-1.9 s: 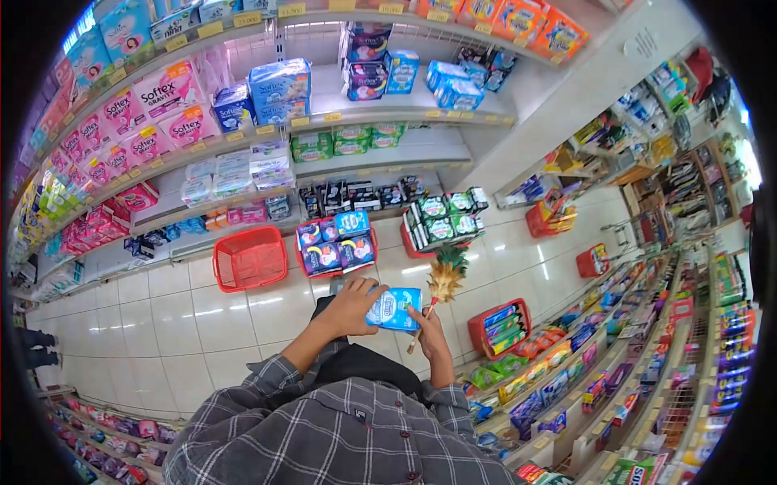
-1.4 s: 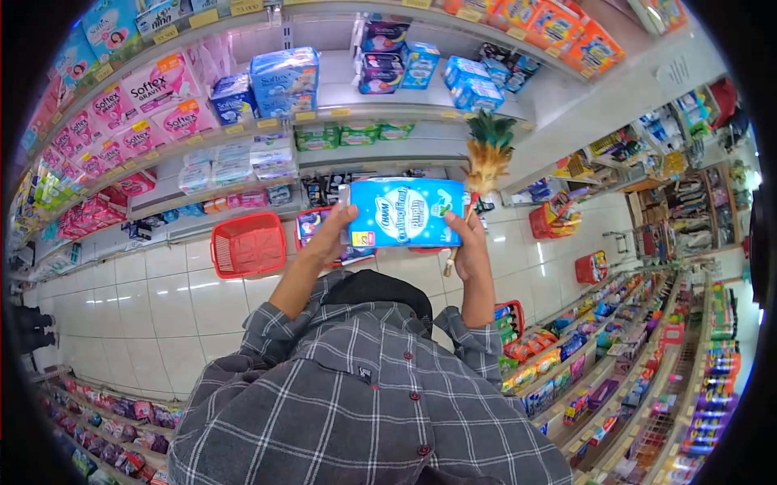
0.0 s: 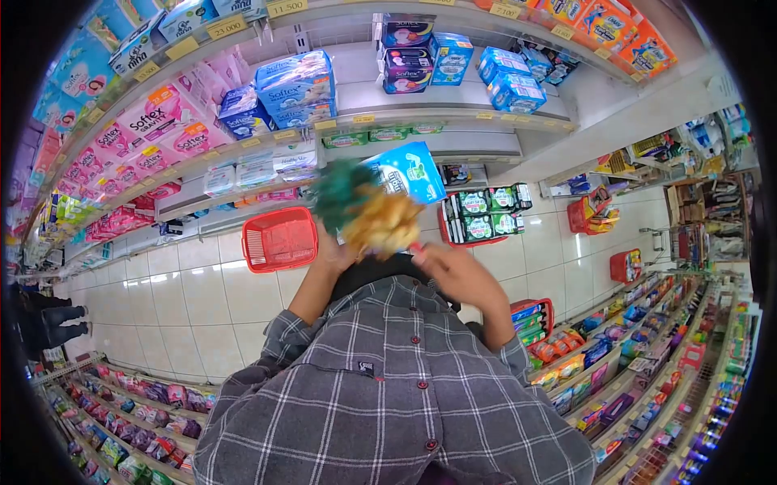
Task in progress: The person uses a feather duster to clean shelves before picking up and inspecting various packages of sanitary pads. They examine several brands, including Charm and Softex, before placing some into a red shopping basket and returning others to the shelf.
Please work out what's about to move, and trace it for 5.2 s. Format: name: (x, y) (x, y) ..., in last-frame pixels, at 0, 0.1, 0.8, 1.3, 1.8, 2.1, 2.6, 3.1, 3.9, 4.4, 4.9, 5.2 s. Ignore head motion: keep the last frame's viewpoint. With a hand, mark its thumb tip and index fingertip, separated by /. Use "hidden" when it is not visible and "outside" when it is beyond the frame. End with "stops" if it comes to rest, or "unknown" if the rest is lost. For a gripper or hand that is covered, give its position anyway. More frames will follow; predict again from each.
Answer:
green and tan feather duster: (378, 218) (435, 176) (454, 142) (366, 216) (370, 215) (511, 147) (478, 161) (401, 194) (453, 170) (470, 151) (478, 151) (401, 200)
blue Charm Cooling Fresh pad pack: (401, 179) (370, 197) (387, 214) (381, 171) (393, 174) (394, 196) (408, 218) (393, 193) (380, 198) (411, 215) (395, 201) (386, 189)
left hand: (323, 205)/(360, 194) (312, 200)/(350, 188) (325, 207)/(354, 201) (308, 203)/(348, 194) (318, 200)/(361, 193) (328, 193)/(378, 193) (353, 190)/(374, 186) (338, 193)/(360, 188) (326, 194)/(354, 189) (337, 191)/(374, 195) (333, 193)/(367, 193) (327, 192)/(357, 188)
right hand: (420, 259)/(426, 265) (456, 228)/(455, 243) (451, 183)/(436, 193) (412, 253)/(414, 256) (412, 255)/(418, 261) (459, 221)/(477, 196) (451, 192)/(447, 199) (434, 254)/(436, 262) (459, 223)/(456, 229) (461, 191)/(448, 194) (475, 209)/(459, 222) (438, 249)/(433, 249)

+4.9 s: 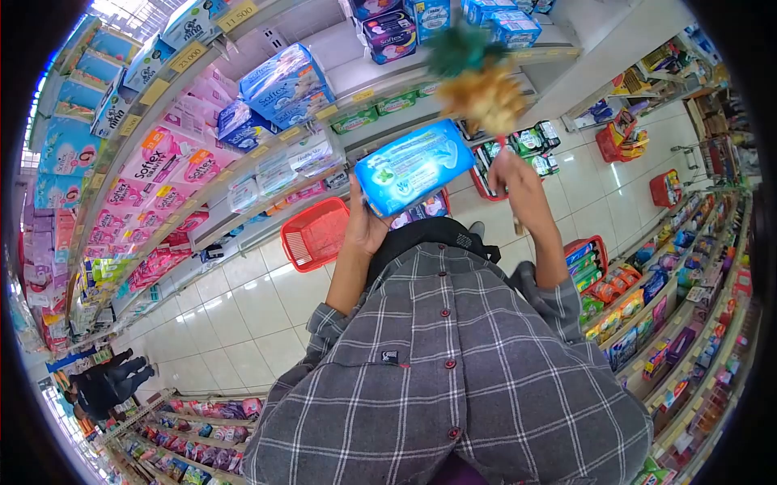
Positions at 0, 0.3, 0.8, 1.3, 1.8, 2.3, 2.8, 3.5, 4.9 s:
green and tan feather duster: (483, 95) (418, 165) (412, 167) (397, 133) (481, 86) (478, 86) (515, 88) (570, 36) (571, 56)
blue Charm Cooling Fresh pad pack: (414, 167) (400, 159) (396, 161) (415, 192) (419, 156) (420, 160) (449, 155) (478, 73) (432, 38)
left hand: (348, 176)/(384, 167) (342, 177)/(373, 165) (337, 183)/(367, 170) (368, 170)/(390, 172) (417, 174)/(398, 148) (416, 164)/(402, 146) (454, 148)/(438, 132) (503, 52)/(466, 41) (451, 29)/outside
right hand: (497, 156)/(485, 174) (469, 206)/(465, 208) (463, 203)/(469, 213) (430, 223)/(445, 164) (452, 155)/(452, 150) (449, 159)/(452, 149) (486, 147)/(488, 141) (554, 63)/(547, 63) (568, 81)/(559, 83)

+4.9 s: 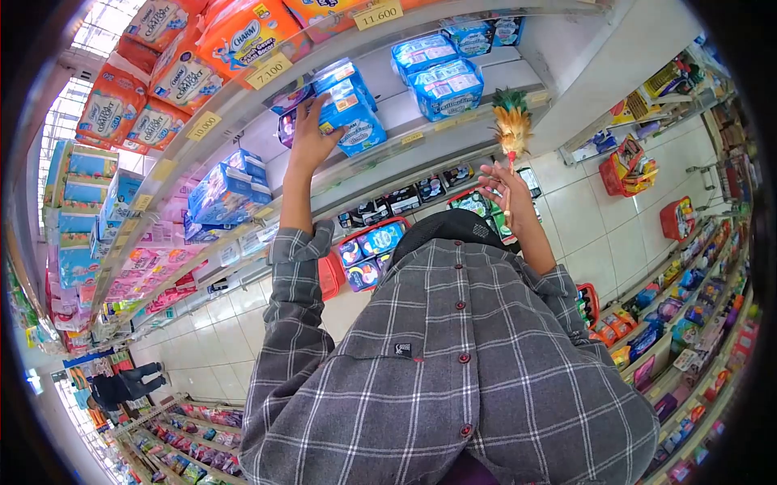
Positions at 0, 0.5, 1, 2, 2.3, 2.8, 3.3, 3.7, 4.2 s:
green and tan feather duster: (511, 125) (514, 125) (512, 126) (529, 134) (540, 176) (504, 254) (435, 316) (441, 322) (435, 268)
blue Charm Cooling Fresh pad pack: (384, 239) (384, 239) (384, 239) (384, 239) (384, 239) (384, 239) (384, 239) (388, 234) (386, 328)
left hand: (345, 129)/(328, 95) (350, 127)/(337, 101) (344, 70)/(338, 57) (356, 68)/(352, 58) (346, 72)/(349, 61) (348, 192)/(342, 201) (375, 259)/(371, 232) (384, 254)/(381, 225) (362, 343)/(377, 308)
right hand: (499, 165)/(493, 165) (502, 165)/(495, 164) (500, 163)/(493, 165) (515, 170)/(507, 170) (529, 200)/(522, 201) (483, 276)/(479, 280) (423, 337)/(425, 345) (424, 346)/(429, 355) (411, 323)/(418, 303)

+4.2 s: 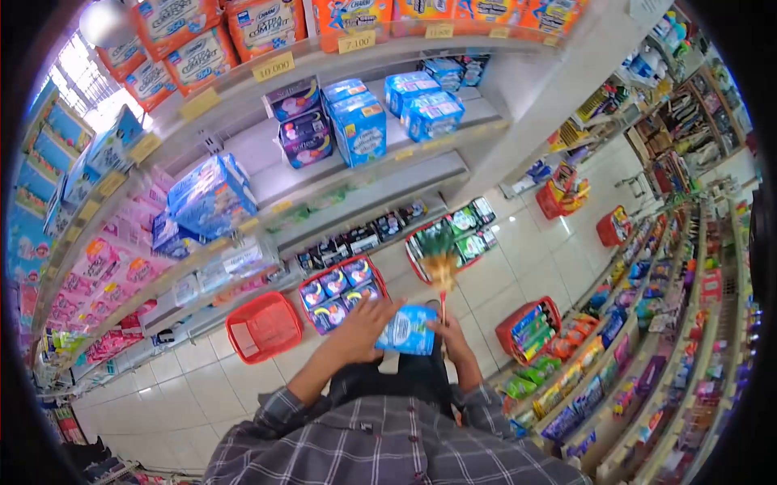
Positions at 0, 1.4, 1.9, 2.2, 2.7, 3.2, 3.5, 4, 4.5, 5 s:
green and tan feather duster: (441, 264) (525, 280) (517, 210) (501, 228) (410, 302) (403, 293) (435, 220) (432, 229) (407, 251) (408, 235)
blue Charm Cooling Fresh pad pack: (407, 329) (483, 297) (450, 287) (418, 289) (373, 307) (363, 307) (377, 301) (357, 296) (349, 296) (345, 294)
left hand: (382, 350)/(403, 300) (440, 274)/(465, 260) (400, 260)/(438, 251) (379, 267)/(401, 265) (334, 291)/(363, 274) (319, 288)/(350, 272) (338, 288)/(374, 275) (316, 287)/(350, 275) (303, 287)/(341, 269) (301, 287)/(335, 270)
right hand: (426, 322)/(426, 305) (561, 294)/(554, 296) (510, 266)/(489, 269) (462, 291)/(450, 279) (457, 331)/(466, 337) (450, 324)/(457, 337) (432, 291)/(413, 284) (448, 296)/(438, 286) (456, 297)/(453, 295) (450, 284)/(442, 290)

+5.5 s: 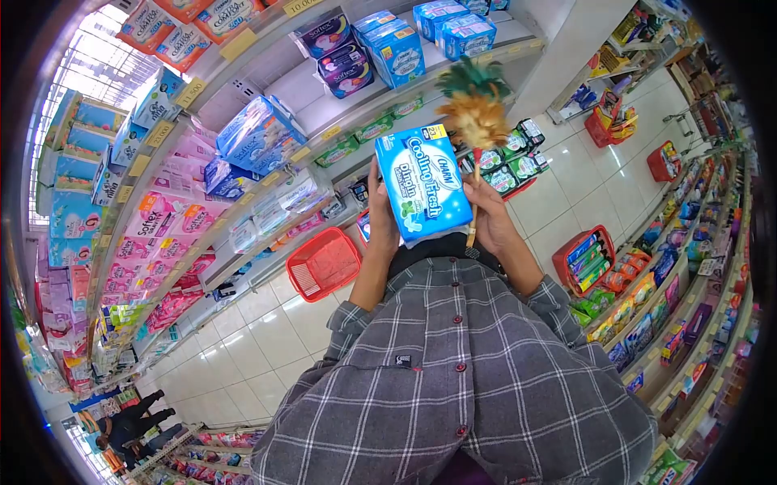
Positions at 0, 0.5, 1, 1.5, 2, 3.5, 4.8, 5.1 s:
green and tan feather duster: (475, 116) (410, 228) (429, 174) (469, 95) (472, 45) outside outside outside
blue Charm Cooling Fresh pad pack: (422, 182) (383, 176) (402, 187) (428, 161) (519, 94) (444, 26) (435, 42) (435, 42)
left hand: (374, 183)/(393, 164) (348, 200)/(373, 181) (373, 186)/(388, 177) (435, 155)/(385, 134) (491, 88)/(466, 64) (454, 27)/(436, 2) (389, 28)/(363, 26) (442, 23)/(433, 12)
right hand: (463, 184)/(450, 170) (468, 243)/(487, 250) (480, 197)/(493, 221) (464, 162)/(459, 146) (538, 99)/(509, 93) (463, 10)/(460, 10) (472, 18)/(486, 23) (482, 25)/(495, 29)

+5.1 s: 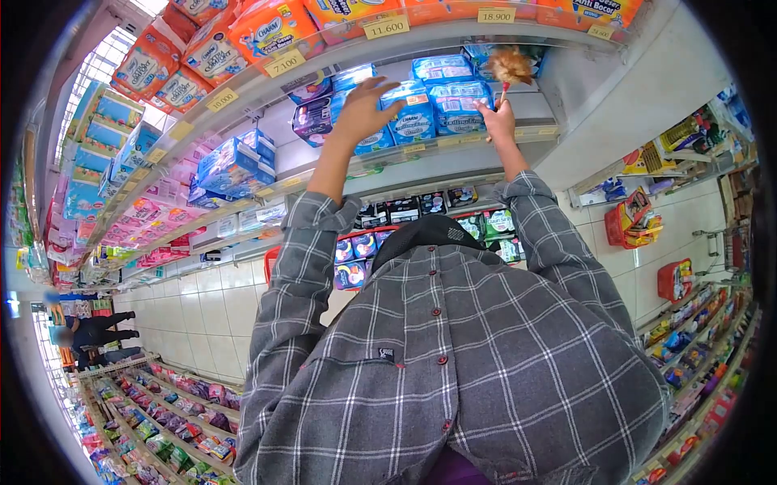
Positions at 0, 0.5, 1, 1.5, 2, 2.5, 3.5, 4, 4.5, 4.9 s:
green and tan feather duster: (510, 65) (503, 69) (503, 69) (542, 150) (533, 282) (450, 300) (430, 365) (398, 339) (395, 345) (392, 346)
left hand: (399, 103)/(396, 86) (431, 73)/(428, 57) (425, 79)/(429, 63) (334, 78)/(334, 61) (305, 97)/(311, 93) (301, 214)/(307, 220) (301, 137)/(292, 116) (317, 239)/(316, 244) (346, 296)/(345, 289) (373, 256)/(372, 229)
right hand: (474, 100)/(493, 106) (476, 102)/(493, 110) (477, 100)/(494, 111) (524, 182)/(520, 184) (518, 300)/(510, 309) (435, 326)/(435, 334) (420, 376)/(416, 381) (394, 357)/(397, 363) (369, 357)/(391, 365) (377, 356)/(390, 365)

